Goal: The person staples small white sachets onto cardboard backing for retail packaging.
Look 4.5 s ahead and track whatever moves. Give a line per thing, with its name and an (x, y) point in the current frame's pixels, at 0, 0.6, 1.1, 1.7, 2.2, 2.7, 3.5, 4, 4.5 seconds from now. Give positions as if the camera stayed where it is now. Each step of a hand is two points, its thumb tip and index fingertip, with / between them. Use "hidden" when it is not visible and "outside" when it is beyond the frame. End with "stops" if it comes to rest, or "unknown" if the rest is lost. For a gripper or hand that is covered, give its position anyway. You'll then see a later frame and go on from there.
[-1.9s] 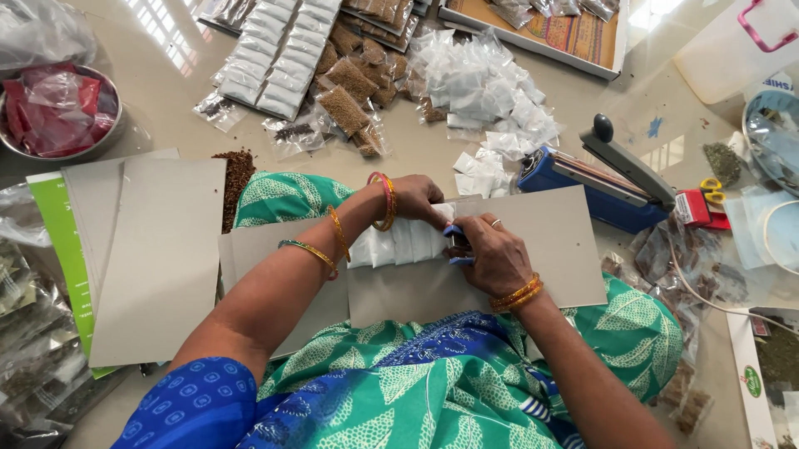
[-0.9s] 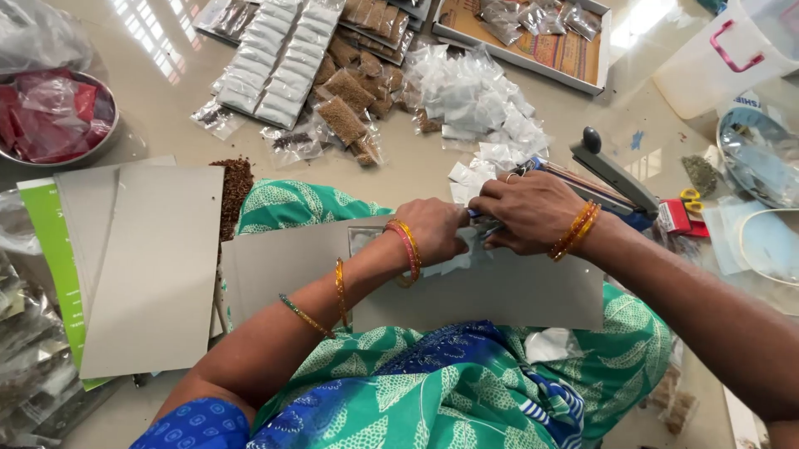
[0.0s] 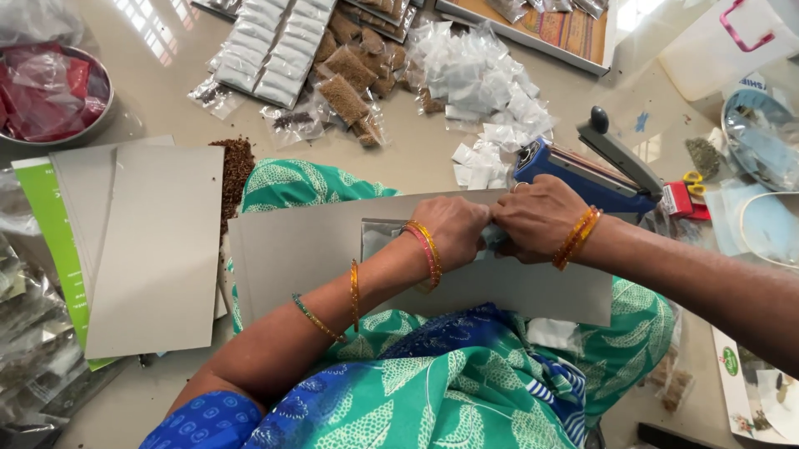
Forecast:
small blue hand stapler: (496, 233) (653, 172) (583, 339) (522, 214) (514, 245) (532, 236) (535, 233) (546, 246) (581, 226)
small white sachet: (553, 333) (553, 333) (552, 336) (489, 236) (486, 216) (489, 226) (500, 219) (496, 242) (565, 241)
left hand: (478, 240)/(472, 230) (447, 220)/(449, 199) (461, 217)/(451, 202) (484, 208)/(493, 202) (479, 213)/(468, 212) (480, 204)/(469, 217) (490, 226)/(492, 221) (485, 256)/(482, 255) (471, 208)/(471, 200)
right hand: (513, 254)/(511, 224) (646, 192)/(635, 164) (559, 355)/(595, 342) (498, 229)/(510, 212) (489, 241)/(495, 229) (517, 220)/(524, 213) (506, 226)/(516, 219) (516, 247)/(528, 226) (566, 235)/(594, 205)

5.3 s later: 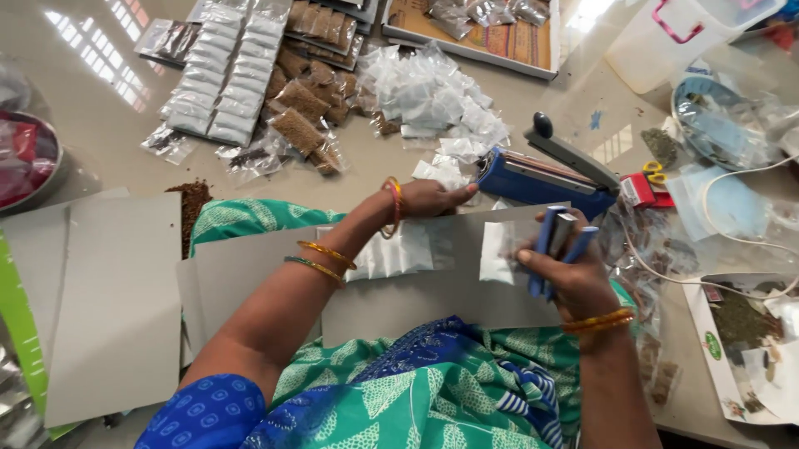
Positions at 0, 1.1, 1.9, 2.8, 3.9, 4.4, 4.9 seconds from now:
small blue hand stapler: (558, 249) (480, 235) (481, 248) (478, 240) (443, 192) (654, 298) (638, 335)
grey cardboard backing with a row of sachets: (449, 272) (442, 278) (458, 281) (456, 279) (439, 280) (445, 257) (442, 267)
small white sachet: (499, 252) (435, 256) (457, 271) (454, 266) (420, 253) (425, 238) (430, 244)
small white sachet: hidden hidden hidden hidden hidden (603, 304) (522, 317)
small white sachet: hidden hidden hidden hidden hidden (615, 262) (581, 347)
left hand: (471, 190)/(449, 213) (434, 242)/(407, 236) (469, 261)/(463, 245) (457, 259)/(453, 243) (412, 243)/(412, 245) (415, 219)/(414, 217) (443, 232)/(438, 216)
right hand: (523, 256)/(542, 218) (467, 251)/(490, 222) (498, 275)/(492, 240) (483, 253)/(491, 233) (445, 199)/(442, 187) (618, 296)/(635, 282) (610, 327)/(627, 325)

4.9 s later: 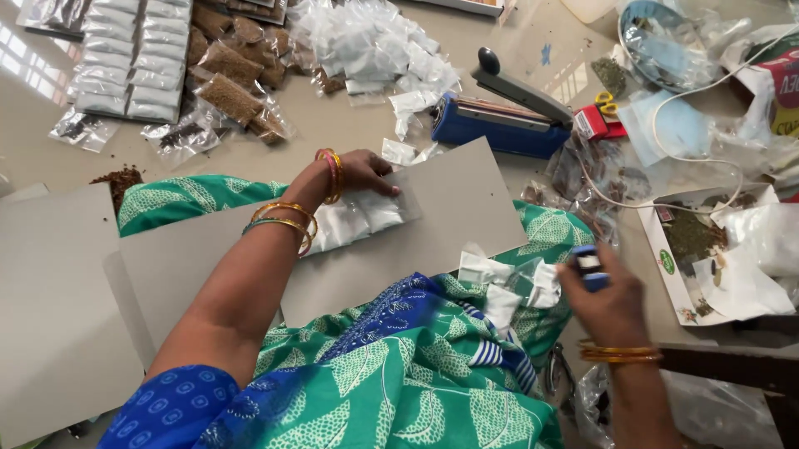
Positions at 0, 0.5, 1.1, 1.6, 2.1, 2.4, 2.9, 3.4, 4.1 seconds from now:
small blue hand stapler: (589, 268) (455, 200) (431, 207) (427, 214) (399, 217) (404, 211) (433, 192) (426, 177) (435, 202)
grey cardboard backing with a row of sachets: (399, 231) (393, 228) (393, 235) (390, 246) (388, 247) (389, 249) (390, 245) (390, 236) (396, 238)
small white sachet: (481, 268) (417, 234) (394, 211) (386, 218) (383, 221) (386, 225) (395, 220) (401, 222) hidden
left hand: (395, 195)/(390, 179) (395, 166)/(387, 179) (393, 156)/(379, 186) (392, 208)/(382, 203) (389, 209)/(371, 204) (393, 208)/(374, 204) (394, 205)/(375, 202) (410, 210)/(400, 196) (425, 212)/(419, 202)
right hand: (563, 265)/(579, 260) (424, 210)/(439, 196) (410, 192)/(421, 183) (410, 199)/(429, 192) (370, 231)/(409, 204) (378, 226)/(417, 203) (403, 222)/(440, 183) (438, 209)/(420, 166) (444, 216)/(445, 194)

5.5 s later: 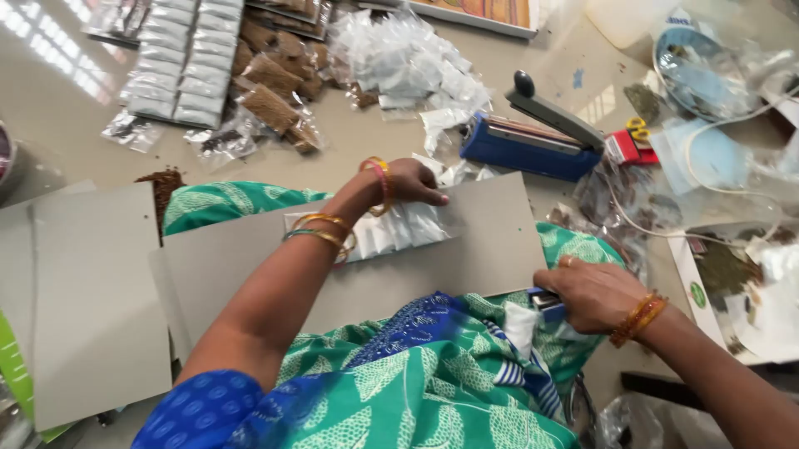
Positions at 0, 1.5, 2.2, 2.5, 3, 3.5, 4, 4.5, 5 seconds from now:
small blue hand stapler: (546, 302) (479, 220) (439, 242) (440, 240) (450, 243) (483, 212) (474, 214) (473, 219) (477, 206)
small white sachet: hidden (439, 230) (427, 228) (425, 228) (429, 233) (435, 231) (445, 243) stops
left hand: (442, 202)/(426, 193) (443, 220)/(427, 203) (437, 218)/(421, 208) (435, 218)/(426, 200) (439, 215)/(423, 205) (439, 218)/(427, 200) (457, 227)/(466, 205) (459, 232)/(464, 210) (454, 229)/(447, 210)
right hand: (574, 304)/(553, 292) (455, 217)/(473, 206) (445, 250)/(441, 223) (447, 248)/(443, 224) (452, 248)/(446, 226) (464, 226)/(484, 194) (490, 242)/(487, 203) (483, 239)/(461, 208) (479, 226)/(474, 197)

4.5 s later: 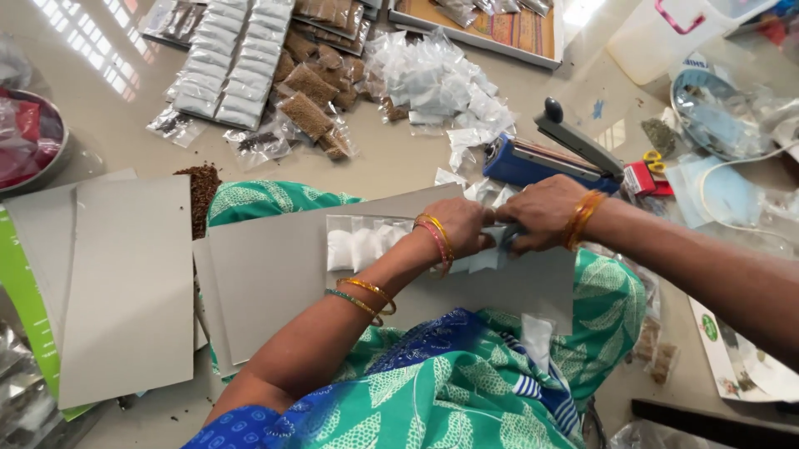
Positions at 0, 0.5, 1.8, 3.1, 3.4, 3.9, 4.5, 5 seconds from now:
small blue hand stapler: (506, 233) (510, 221) (570, 226) (576, 235) (650, 274) (584, 321) (531, 329) (526, 265)
grey cardboard backing with a row of sachets: (449, 268) (452, 271) (450, 259) (443, 260) (451, 254) (440, 254) (435, 260) (435, 266)
small white sachet: (483, 258) (483, 255) (464, 231) (465, 238) (472, 231) (463, 230) (457, 236) (460, 243)
small white sachet: (537, 338) (537, 338) (537, 338) (537, 338) (537, 338) (541, 339) (517, 324) (488, 277)
left hand: (491, 245)/(497, 225) (486, 242)/(479, 223) (349, 282)/(300, 220) (482, 207)/(477, 186) (485, 213)/(467, 210) (476, 209)/(465, 206) (467, 218)/(458, 209) (477, 218)/(468, 217)
right hand: (515, 255)/(494, 222) (511, 241)/(507, 212) (544, 237)/(537, 228) (544, 252)/(544, 235) (613, 263)/(617, 266) (555, 331)/(569, 321) (509, 337)/(539, 322) (498, 272)/(505, 263)

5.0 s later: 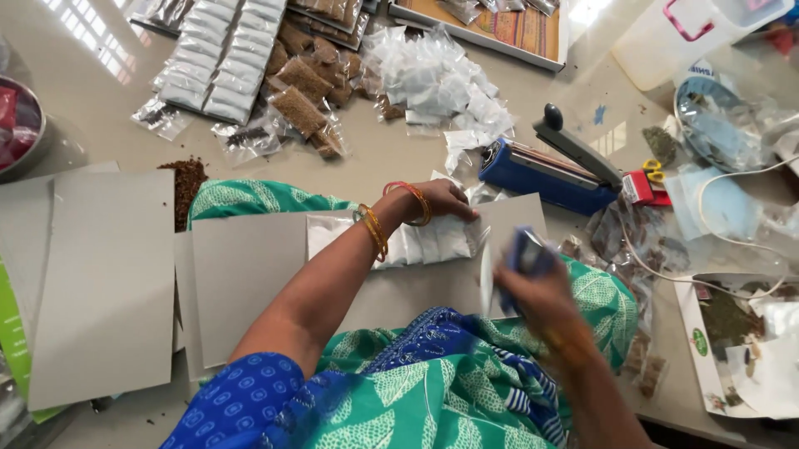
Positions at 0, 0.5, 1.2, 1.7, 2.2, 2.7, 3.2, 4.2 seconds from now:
small blue hand stapler: (524, 264) (514, 212) (511, 212) (525, 196) (519, 219) (511, 218) (508, 149) (530, 220)
small white sachet: (487, 274) (478, 236) (477, 238) (482, 242) (496, 251) (490, 250) (487, 247) (478, 267)
left hand: (476, 215)/(467, 214) (476, 221)/(466, 217) (479, 222)/(464, 217) (485, 224)/(468, 219) (504, 231)/(495, 226) (498, 236)/(488, 230) (491, 231)/(481, 227) (481, 249)/(473, 247)
right hand: (496, 270)/(504, 261) (497, 219)/(513, 212) (495, 225)/(514, 212) (509, 227)/(531, 174) (524, 247)/(537, 226) (519, 238)/(515, 214) (523, 184)/(516, 173) (527, 215)/(539, 209)

